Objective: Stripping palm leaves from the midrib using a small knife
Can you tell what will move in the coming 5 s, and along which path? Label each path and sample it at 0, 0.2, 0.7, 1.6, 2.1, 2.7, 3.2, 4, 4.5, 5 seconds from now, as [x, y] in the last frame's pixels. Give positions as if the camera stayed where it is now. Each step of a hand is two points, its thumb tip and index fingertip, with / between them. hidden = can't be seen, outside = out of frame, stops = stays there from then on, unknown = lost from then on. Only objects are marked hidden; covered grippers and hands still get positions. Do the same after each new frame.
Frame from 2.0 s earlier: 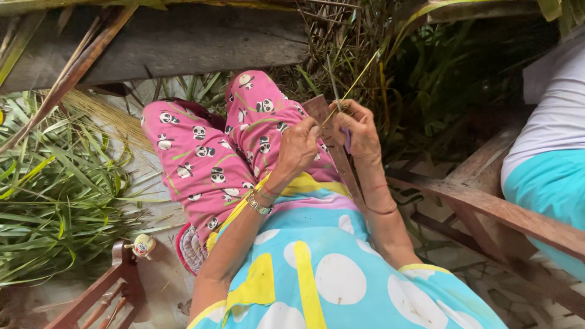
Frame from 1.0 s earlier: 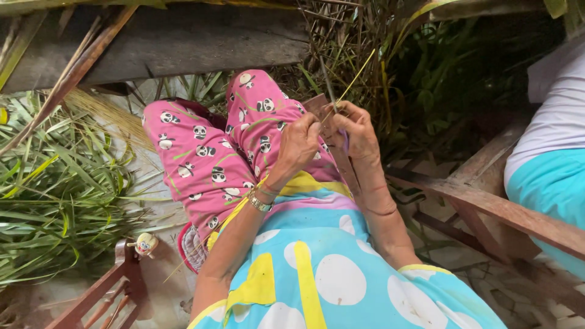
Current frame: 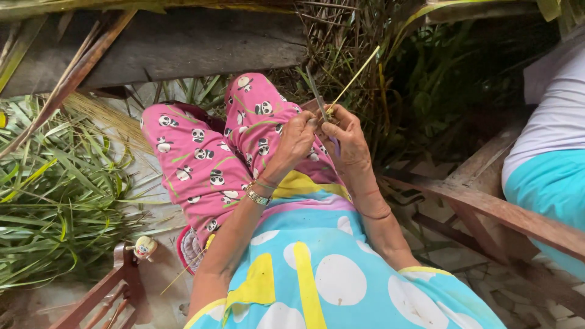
small knife with purple handle: [323, 111] [336, 104] [371, 76] [326, 106] [363, 78] [363, 82] [340, 98] [379, 79] [372, 86] [365, 96]
thin yellow palm midrib: [317, 121] [318, 129] [316, 137] [313, 117] [311, 136] [303, 127] [314, 130] [277, 12] [116, 128] outside
left hand: [316, 122]/[321, 125] [314, 126]/[322, 133] [311, 136]/[315, 145] [309, 121]/[313, 123] [304, 139]/[308, 143] [295, 136]/[299, 140] [306, 136]/[311, 142] [247, 104]/[254, 109] outside [299, 94]/[287, 74]
right hand: [319, 126]/[321, 110] [329, 119]/[331, 109] [367, 77]/[362, 73] [321, 118]/[322, 106] [358, 82]/[352, 76] [361, 91]/[358, 85] [334, 110]/[333, 100] [373, 86]/[373, 78] [369, 94]/[364, 88] [363, 107]/[360, 90]

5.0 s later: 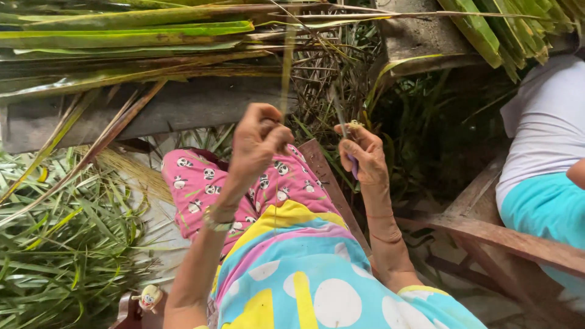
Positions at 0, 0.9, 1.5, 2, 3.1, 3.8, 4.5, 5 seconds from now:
small knife with purple handle: [344, 130] [328, 140] [373, 109] [317, 148] [382, 106] [453, 92] [295, 151] [289, 159]
thin yellow palm midrib: [288, 55] [380, 92] [369, 115] [384, 86] [348, 129] [287, 119] [328, 96] [323, 96]
left hand: [285, 127]/[275, 112] [316, 155]/[318, 155] [284, 186]/[288, 187] [305, 160]/[307, 163] [255, 200]/[256, 203] [209, 202]/[213, 205] [289, 158]/[294, 157] [284, 166]/[289, 165]
right hand: [343, 138]/[339, 126] [323, 151]/[320, 141] [371, 115]/[364, 110] [318, 156]/[316, 143] [380, 108]/[374, 103] [447, 93]/[444, 90] [296, 158]/[295, 152] [291, 167]/[288, 160]

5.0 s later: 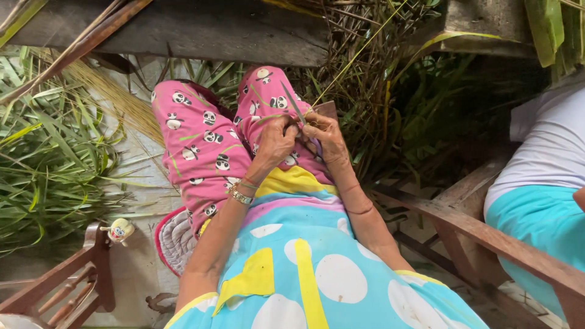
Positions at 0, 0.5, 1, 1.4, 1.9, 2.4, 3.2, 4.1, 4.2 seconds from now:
small knife with purple handle: [302, 120] [307, 121] [313, 122] [343, 96] [345, 95] [360, 88] [328, 109] [353, 92] [361, 86]
thin yellow palm midrib: [358, 54] [354, 56] [363, 66] [366, 72] [365, 75] [363, 81] [363, 69] [360, 79] [363, 81]
left hand: [296, 126]/[300, 126] [298, 127]/[302, 126] [300, 132]/[302, 136] [288, 149]/[289, 153] [266, 162]/[268, 168] [266, 163]/[268, 168] [293, 150]/[295, 154] [267, 168]/[268, 176] [263, 172]/[265, 178]
right hand: [302, 129]/[301, 120] [305, 127]/[306, 120] [312, 129]/[307, 118] [341, 105]/[334, 99] [343, 102]/[337, 94] [350, 99]/[344, 93] [325, 121]/[323, 110] [345, 104]/[339, 95] [354, 96]/[347, 89]

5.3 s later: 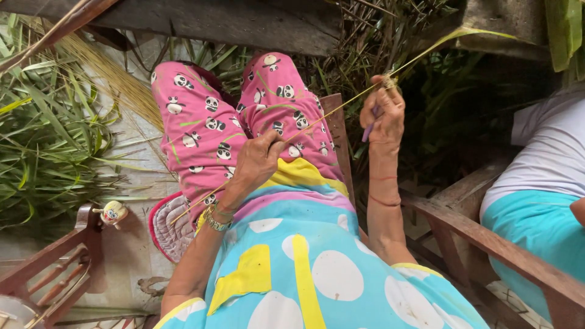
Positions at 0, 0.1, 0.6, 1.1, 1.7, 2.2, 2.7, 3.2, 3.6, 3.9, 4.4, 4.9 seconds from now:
small knife with purple handle: [385, 86] [351, 99] [340, 108] [367, 93] [382, 86] [395, 82] [400, 77] [395, 76] [390, 72] [374, 72] [371, 78] [407, 105]
thin yellow palm midrib: [343, 105] [341, 104] [348, 102] [369, 90] [358, 104] [350, 110] [330, 125] [323, 124] [320, 122] [318, 119] [321, 122] [314, 81]
left hand: [284, 144]/[285, 143] [293, 137]/[293, 141] [305, 134]/[309, 140] [290, 147]/[293, 157] [261, 169]/[264, 178] [231, 185]/[235, 193] [217, 194]/[211, 207] [213, 196]/[212, 210] [214, 198]/[213, 212] [219, 197]/[220, 208] [219, 201]/[223, 209] [264, 140]/[270, 136]
right hand: [378, 88]/[371, 79] [349, 105]/[344, 94] [332, 124]/[332, 118] [361, 105]/[356, 94] [376, 98]/[369, 87] [390, 90]/[383, 82] [399, 83]/[388, 76] [392, 82]/[383, 74] [386, 77]/[381, 70] [372, 76]/[371, 69] [370, 85]/[371, 80] [401, 107]/[407, 101]

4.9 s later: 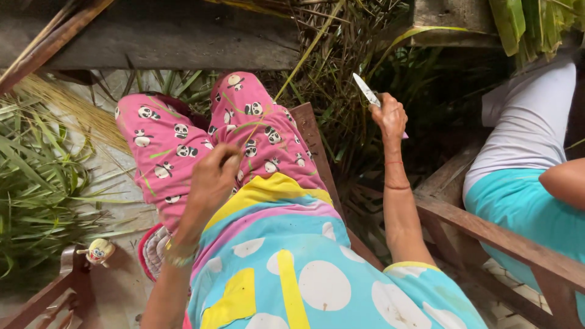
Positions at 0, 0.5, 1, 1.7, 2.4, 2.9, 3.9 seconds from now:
small knife with purple handle: [377, 103] [345, 114] [341, 107] [340, 109] [395, 104] [367, 135] [344, 145]
thin yellow palm midrib: [278, 95] [313, 91] [353, 95] [347, 98] [244, 138] [39, 255] [108, 187]
left hand: [237, 160]/[242, 155] [291, 117]/[295, 117] [292, 138]/[294, 140] [293, 138]/[292, 141] [167, 194]/[168, 197] [106, 252]/[105, 252] [131, 201]/[131, 201]
right hand: [371, 106]/[377, 100] [348, 122]/[346, 108] [339, 118]/[336, 100] [338, 114]/[330, 105] [392, 107]/[384, 97] [363, 126]/[359, 124] [346, 133]/[349, 148]

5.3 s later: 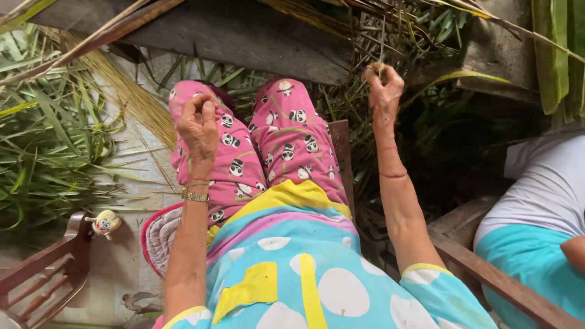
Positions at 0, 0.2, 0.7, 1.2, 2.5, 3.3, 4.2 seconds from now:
small knife with purple handle: [381, 64] [370, 29] outside outside [460, 125] [368, 161] [371, 145]
green palm leaflet: hidden hidden outside outside [320, 93] [421, 83] [405, 75]
left hand: [209, 101]/[210, 96] [206, 100]/[211, 98] [208, 96]/[213, 92] [213, 96]/[217, 92] [256, 105]/[257, 102] [329, 132]/[327, 143] [338, 140]/[336, 137]
right hand: [369, 71]/[371, 66] [358, 37]/[357, 37] outside [323, 9]/[321, 15] [443, 131]/[444, 125] [366, 166]/[366, 150] [367, 151]/[366, 136]

